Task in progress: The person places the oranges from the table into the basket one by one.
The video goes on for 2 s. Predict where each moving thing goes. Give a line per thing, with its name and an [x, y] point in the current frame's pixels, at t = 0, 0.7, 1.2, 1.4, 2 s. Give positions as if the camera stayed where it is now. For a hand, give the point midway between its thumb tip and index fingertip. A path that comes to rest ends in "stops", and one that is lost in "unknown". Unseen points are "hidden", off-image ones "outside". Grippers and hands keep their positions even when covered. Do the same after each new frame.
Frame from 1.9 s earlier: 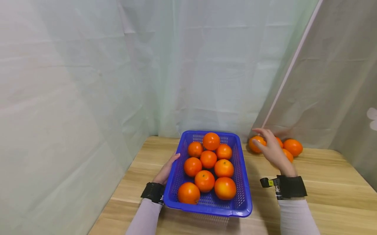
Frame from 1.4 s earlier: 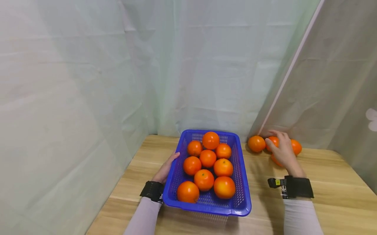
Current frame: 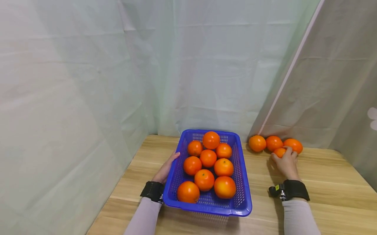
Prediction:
orange: [281, 155] [278, 151] [266, 145] [261, 144] [245, 142]
right hand: [274, 152] [270, 146] [257, 140] [251, 139] [235, 139]

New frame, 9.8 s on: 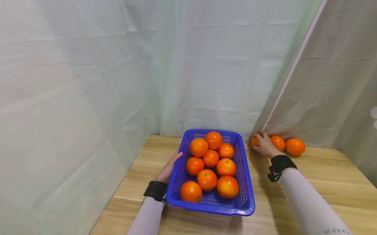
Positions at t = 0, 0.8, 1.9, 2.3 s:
right hand: [247, 141] [244, 149] [242, 148] [243, 144]

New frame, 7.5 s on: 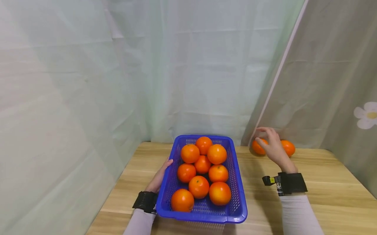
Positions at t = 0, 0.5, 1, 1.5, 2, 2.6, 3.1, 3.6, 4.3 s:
orange: [260, 146] [260, 146] [259, 146] [259, 145] [262, 149] [261, 146] [260, 142] [251, 141] [243, 139]
right hand: [251, 134] [254, 137] [252, 141] [250, 144] [250, 148] [251, 144] [248, 140] [239, 139] [230, 138]

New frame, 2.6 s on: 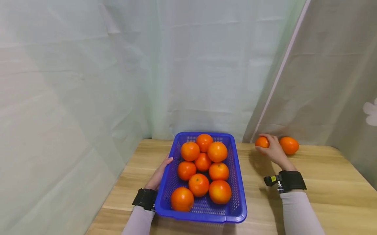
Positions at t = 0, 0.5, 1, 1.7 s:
orange: [263, 144] [262, 141] [252, 140] [244, 138]
right hand: [253, 142] [250, 138] [240, 137] [231, 136]

